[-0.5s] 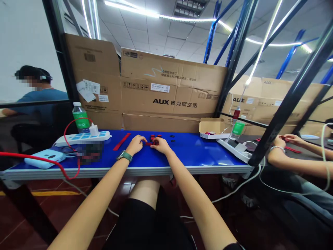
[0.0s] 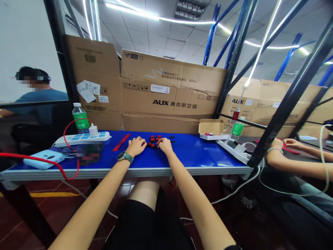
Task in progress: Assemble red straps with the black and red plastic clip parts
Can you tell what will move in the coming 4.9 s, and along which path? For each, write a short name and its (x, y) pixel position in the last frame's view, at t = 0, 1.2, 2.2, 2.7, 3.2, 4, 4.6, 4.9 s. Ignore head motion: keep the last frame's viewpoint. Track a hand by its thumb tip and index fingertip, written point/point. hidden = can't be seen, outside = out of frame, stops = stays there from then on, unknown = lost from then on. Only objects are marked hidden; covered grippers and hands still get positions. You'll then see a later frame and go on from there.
red strap with black clips, folded: (152, 144) (147, 139) (147, 139) (147, 139) (147, 139) (147, 139) hidden hidden
red strap: (121, 142) (121, 143) (116, 153) (157, 154) (152, 154) (154, 148) (150, 140) (150, 140)
black plastic clip part: (172, 141) hidden (163, 138) (163, 131) (151, 139) (139, 140) (145, 141) (147, 140)
left hand: (146, 143)/(145, 144) (139, 141)/(137, 137) (133, 140)/(134, 138) (155, 149)/(158, 149) (149, 140)/(152, 139) (140, 139)/(141, 139) (147, 143)/(145, 141) (149, 143)/(148, 141)
right hand: (161, 144)/(157, 144) (165, 145)/(167, 140) (163, 140)/(161, 139) (164, 132)/(163, 130) (152, 139)/(150, 139) (146, 153)/(143, 151) (151, 143)/(151, 145) (151, 143)/(151, 145)

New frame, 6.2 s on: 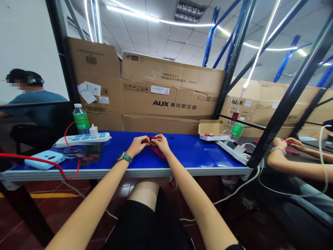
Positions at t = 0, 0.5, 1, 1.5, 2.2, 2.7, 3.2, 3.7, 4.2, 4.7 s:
red strap: (156, 149) (156, 150) (148, 151) (143, 148) (146, 150) (149, 150) (148, 147) (155, 147) (140, 150) (142, 151)
black plastic clip part: (172, 138) (172, 138) (172, 138) (172, 138) (172, 138) (172, 138) (172, 138) (166, 138) (160, 139) (154, 139)
left hand: (149, 144)/(149, 144) (149, 143)/(150, 143) (148, 141)/(150, 141) (147, 140)/(149, 140) (148, 141)/(150, 141) (144, 138)/(146, 138) (138, 139)/(141, 140) (149, 148)/(154, 150) (153, 150)/(150, 150) (152, 150)/(152, 148)
right hand: (151, 139)/(155, 138) (155, 136)/(158, 136) (152, 140)/(151, 140) (150, 142)/(149, 141) (150, 139)/(151, 139) (153, 135)/(154, 135) (149, 143)/(151, 143) (168, 141)/(169, 136) (168, 141)/(165, 140) (154, 137)/(157, 136)

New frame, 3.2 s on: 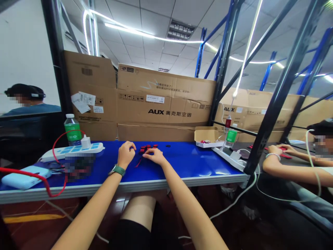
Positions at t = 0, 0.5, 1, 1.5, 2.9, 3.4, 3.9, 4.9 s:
red strap: (144, 157) (150, 157) (135, 161) (138, 162) (135, 160) (142, 154) stops
black plastic clip part: (168, 146) (162, 147) (156, 148) (150, 148) (157, 153) (150, 153) (149, 153) (149, 155)
left hand: (132, 149)/(136, 150) (145, 159)/(150, 161) (149, 161)/(145, 160) (148, 160)/(148, 158) (149, 161)/(149, 158) (145, 153)/(146, 154) (146, 154)/(146, 156) (148, 159)/(148, 156)
right hand: (144, 153)/(146, 152) (164, 150)/(166, 145) (164, 149)/(162, 149) (150, 146)/(152, 145) (154, 148)/(156, 148) (148, 150)/(149, 150) (147, 153)/(148, 152) (149, 156)/(149, 156)

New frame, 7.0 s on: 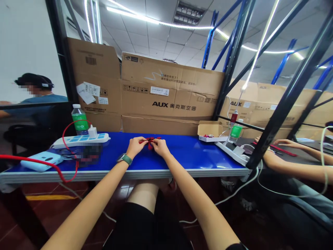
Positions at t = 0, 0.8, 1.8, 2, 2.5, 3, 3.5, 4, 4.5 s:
left hand: (147, 141)/(147, 142) (148, 143)/(150, 141) (147, 141)/(149, 140) (147, 141)/(149, 142) (149, 142)/(151, 142) (153, 146)/(150, 141) (150, 142)/(148, 139) (150, 142)/(148, 140) (152, 145)/(150, 141)
right hand: (152, 143)/(150, 144) (153, 144)/(150, 146) (151, 142)/(149, 140) (151, 143)/(151, 143) (156, 137)/(159, 136) (154, 138)/(156, 136) (152, 140)/(151, 139) (151, 141)/(151, 140) (151, 143)/(153, 140)

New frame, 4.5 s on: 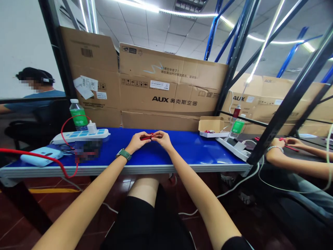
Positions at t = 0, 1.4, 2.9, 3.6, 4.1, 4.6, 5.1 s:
red strap: (150, 137) (152, 138) (137, 141) (138, 138) (144, 137) stops
left hand: (152, 141)/(150, 137) (150, 139)/(150, 139) (137, 140)/(136, 139) (139, 141)/(141, 137) (146, 142)/(145, 135) (152, 151)/(155, 147) (150, 143)/(152, 135)
right hand: (151, 139)/(153, 135) (154, 136)/(154, 135) (155, 142)/(154, 138) (156, 143)/(156, 138) (154, 145)/(156, 136) (156, 151)/(156, 143) unknown

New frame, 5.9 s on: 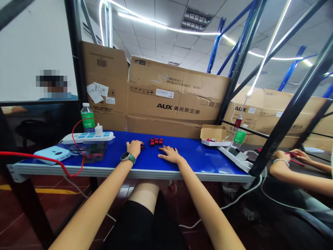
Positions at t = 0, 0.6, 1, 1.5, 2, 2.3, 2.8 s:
red strap: (142, 146) (153, 142) (154, 145) (155, 143) (157, 145) (152, 143) (153, 144)
left hand: (139, 145)/(144, 144) (150, 148)/(152, 143) (153, 149)/(155, 146) (155, 146)/(156, 142) (152, 147)/(154, 142) (151, 145)/(153, 142) (150, 142)/(149, 145)
right hand: (159, 156)/(159, 149) (157, 145)/(153, 143) (157, 146)/(156, 146) (162, 137)/(159, 141) (167, 139)/(163, 139) (154, 147)/(153, 141) (153, 148)/(153, 144)

